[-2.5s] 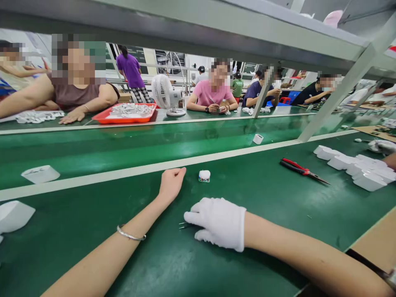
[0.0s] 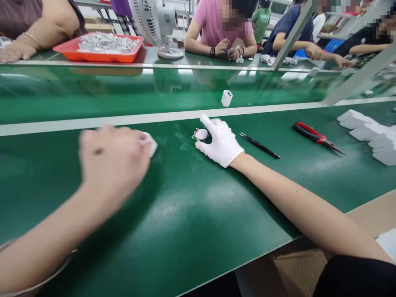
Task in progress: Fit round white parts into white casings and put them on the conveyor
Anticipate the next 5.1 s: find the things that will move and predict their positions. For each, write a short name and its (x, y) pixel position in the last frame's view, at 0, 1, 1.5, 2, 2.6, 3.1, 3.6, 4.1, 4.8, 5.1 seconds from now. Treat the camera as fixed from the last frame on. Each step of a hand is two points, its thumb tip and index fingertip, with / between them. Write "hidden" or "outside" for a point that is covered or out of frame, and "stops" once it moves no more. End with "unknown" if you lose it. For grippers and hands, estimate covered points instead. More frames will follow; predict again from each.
white plastic casing: (148, 144) (168, 144) (163, 152) (167, 154) (163, 144) (178, 151) (186, 137) stops
round white part with circuit board: (201, 134) (184, 143) (178, 148) (172, 154) (178, 153) (182, 152) (186, 135) (184, 137) stops
left hand: (146, 142)/(144, 148) (171, 145)/(173, 136) (170, 147)/(168, 139) (164, 146)/(172, 140) (166, 144)/(168, 134) (178, 154)/(178, 134) (180, 140)/(183, 127) stops
right hand: (199, 142)/(201, 118) (186, 152)/(192, 132) unknown

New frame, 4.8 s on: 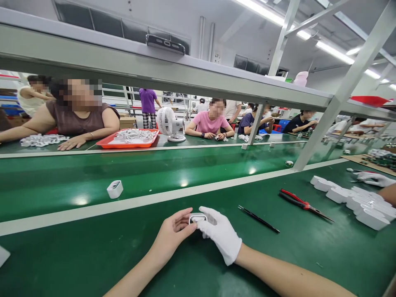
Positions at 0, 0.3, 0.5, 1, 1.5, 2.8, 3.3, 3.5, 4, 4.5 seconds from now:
white plastic casing: (198, 220) (199, 221) (198, 221) (202, 227) (202, 229) (204, 228) (203, 229) (204, 229) (204, 227) (197, 218)
round white part with circuit board: (198, 222) (198, 224) (198, 224) (201, 229) (201, 233) (203, 233) (202, 232) (203, 233) (202, 232) (200, 228)
left hand: (197, 224)/(194, 209) (195, 226)/(194, 210) (195, 227)/(195, 208) (200, 233)/(204, 224) (201, 239)/(204, 231) (201, 241)/(204, 221) (201, 238)/(205, 223) (201, 240)/(205, 224) (201, 238)/(204, 221) (197, 230)/(192, 209)
right hand: (198, 222)/(198, 208) (197, 226)/(197, 208) (195, 227)/(195, 222) (195, 234)/(207, 237) (197, 239)/(204, 242) (197, 238)/(199, 242) (197, 236)/(196, 240) (197, 239)/(198, 242) (197, 237)/(203, 244) (198, 228)/(194, 211)

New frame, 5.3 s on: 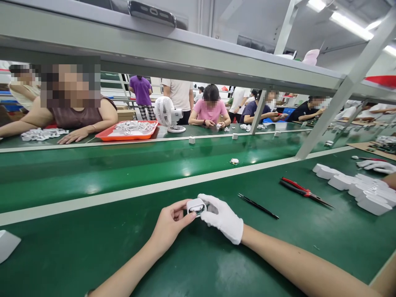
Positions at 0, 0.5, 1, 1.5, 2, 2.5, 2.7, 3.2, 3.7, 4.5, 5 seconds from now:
white plastic casing: (196, 206) (190, 189) (176, 168) (141, 188) stops
white plastic casing: (7, 245) (7, 245) (7, 245) (7, 245) outside (167, 209) (174, 209) (185, 219) (187, 220) (193, 233) (192, 230)
round white part with circuit board: (235, 161) (235, 161) (235, 161) (199, 171) (179, 243) (190, 250) (196, 246) (173, 293) (176, 286) outside outside
left hand: (196, 213)/(196, 201) (191, 204)/(193, 197) (192, 211)/(197, 207) (189, 214)/(195, 207) (36, 221)/(24, 218) (169, 219)/(161, 196) (181, 217)/(168, 197) (186, 231)/(190, 210) (183, 232)/(191, 211) (201, 256)/(198, 227) (199, 252)/(197, 221)
right hand: (199, 216)/(198, 197) (197, 186)/(198, 181) (199, 170)/(203, 154) (212, 166)/(213, 165) (203, 210)/(203, 198) (200, 217)/(204, 196) (203, 210)/(204, 205) (199, 230)/(193, 219) (197, 232)/(190, 217) (194, 232)/(189, 212) (195, 238)/(190, 209)

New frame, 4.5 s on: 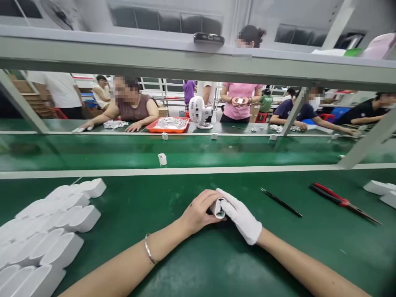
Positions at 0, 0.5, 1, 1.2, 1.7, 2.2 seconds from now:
white plastic casing: (217, 208) (218, 205) (220, 207) (218, 205) (202, 191) (224, 160)
left hand: (226, 219)/(225, 197) (225, 216)/(225, 194) (226, 222)/(228, 193) (226, 218)/(226, 190) (205, 194)/(203, 176) (201, 196)/(202, 183)
right hand: (222, 202)/(216, 189) (223, 203)/(218, 187) (223, 203)/(216, 194) (223, 200)/(214, 195) (198, 189)/(197, 187) (224, 158)/(229, 150)

